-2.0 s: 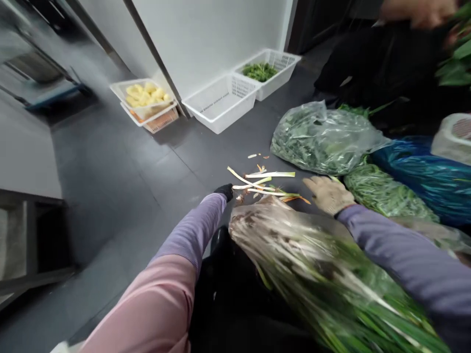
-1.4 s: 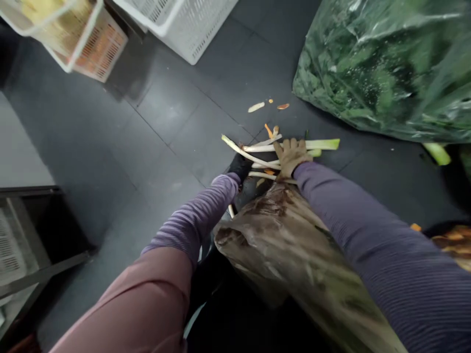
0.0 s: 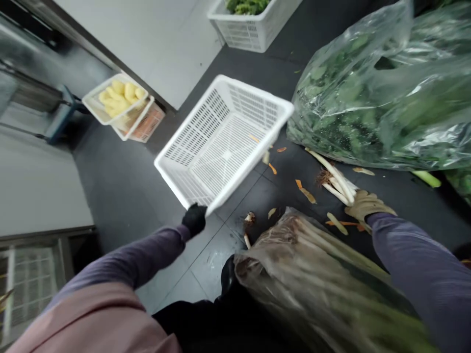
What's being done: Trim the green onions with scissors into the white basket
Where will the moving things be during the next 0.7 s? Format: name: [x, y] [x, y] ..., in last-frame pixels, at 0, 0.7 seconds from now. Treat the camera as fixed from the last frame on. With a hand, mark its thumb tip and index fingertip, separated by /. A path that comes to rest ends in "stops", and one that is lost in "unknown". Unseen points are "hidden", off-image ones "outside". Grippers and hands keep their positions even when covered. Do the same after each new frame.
large white plastic basket: [221, 145] [230, 188]
left hand: [201, 219]/[207, 211] [252, 275]/[247, 261]
right hand: [344, 205]/[357, 197] outside

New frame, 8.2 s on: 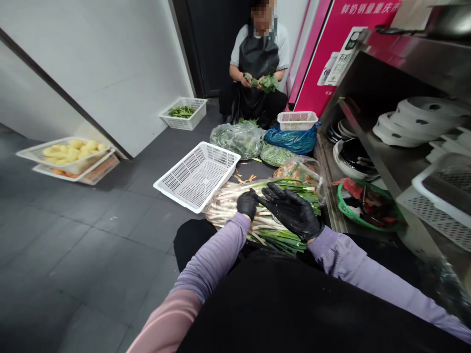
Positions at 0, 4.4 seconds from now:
left hand: [260, 193]/[259, 199] [285, 208]/[284, 207]
right hand: [282, 194]/[270, 186] [272, 184]/[267, 181]

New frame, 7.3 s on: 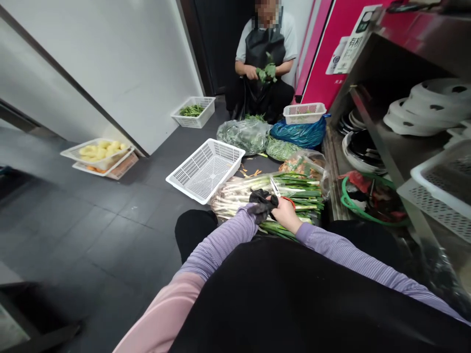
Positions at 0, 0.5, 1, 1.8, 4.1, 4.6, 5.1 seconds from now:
red-handled scissors: [280, 196] [280, 196] [280, 196] [280, 196] [280, 196] [282, 178] [282, 168]
right hand: [269, 208]/[263, 205] [272, 200]/[269, 196] [274, 196]/[278, 199] [285, 194]/[292, 199] [362, 185]/[361, 183] unknown

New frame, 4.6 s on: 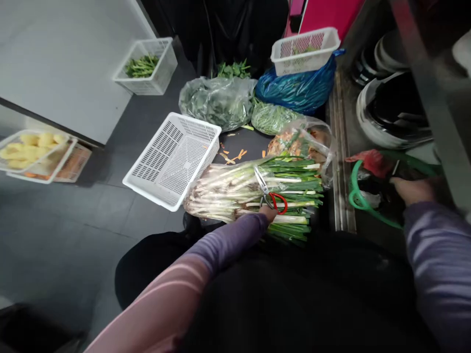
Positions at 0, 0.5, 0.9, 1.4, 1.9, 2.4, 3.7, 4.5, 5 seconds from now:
small bunch of short green onion stalks: hidden hidden hidden hidden [276, 220] [276, 222] [296, 186] [289, 161] [286, 148]
red-handled scissors: [252, 252] [254, 213] [131, 220] [135, 188] [129, 207] [127, 243] [195, 241] [179, 195] [206, 178]

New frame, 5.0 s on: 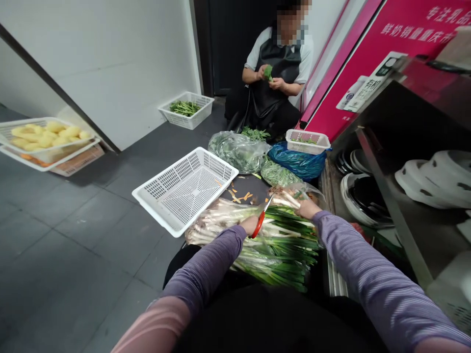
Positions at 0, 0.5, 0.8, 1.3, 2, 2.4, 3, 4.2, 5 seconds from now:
small bunch of short green onion stalks: [297, 204] [298, 201] [313, 211] [263, 190] [215, 170] [199, 182] stops
red-handled scissors: [262, 216] [262, 216] [264, 216] [255, 221] [218, 241] [220, 237] [231, 236] [233, 238] [250, 230]
handful of long green onions: hidden hidden hidden hidden hidden hidden hidden [309, 243] [401, 269]
left hand: [264, 229]/[261, 229] [263, 231]/[261, 231] [267, 233]/[264, 233] [263, 231]/[262, 231] [231, 251]/[228, 250] [233, 248]/[233, 245] [242, 246]/[243, 243] [246, 248]/[244, 246] [269, 239]/[261, 237]

